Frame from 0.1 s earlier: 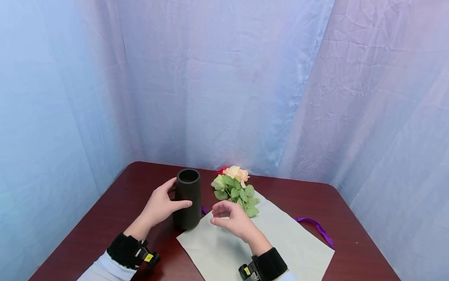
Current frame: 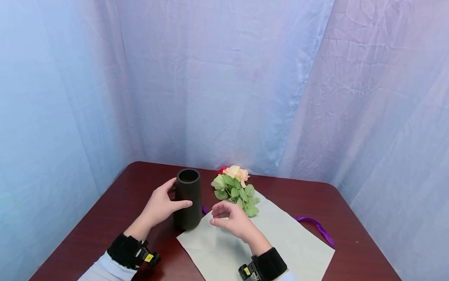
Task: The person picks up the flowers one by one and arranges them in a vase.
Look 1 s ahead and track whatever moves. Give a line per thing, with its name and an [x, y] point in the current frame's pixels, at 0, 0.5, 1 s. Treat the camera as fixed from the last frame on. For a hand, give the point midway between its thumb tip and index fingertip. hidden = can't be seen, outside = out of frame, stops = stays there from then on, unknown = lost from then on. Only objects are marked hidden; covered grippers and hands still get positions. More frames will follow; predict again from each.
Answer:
right hand: [213, 215] [214, 215] [222, 206]

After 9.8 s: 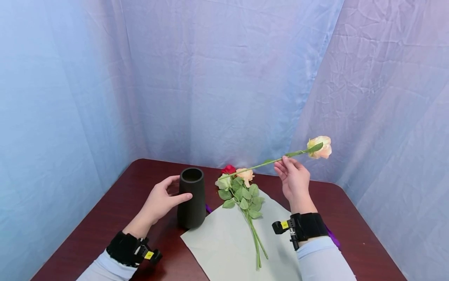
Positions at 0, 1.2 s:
peach rose: [281, 159] [265, 146]
right hand: [285, 156] [268, 145]

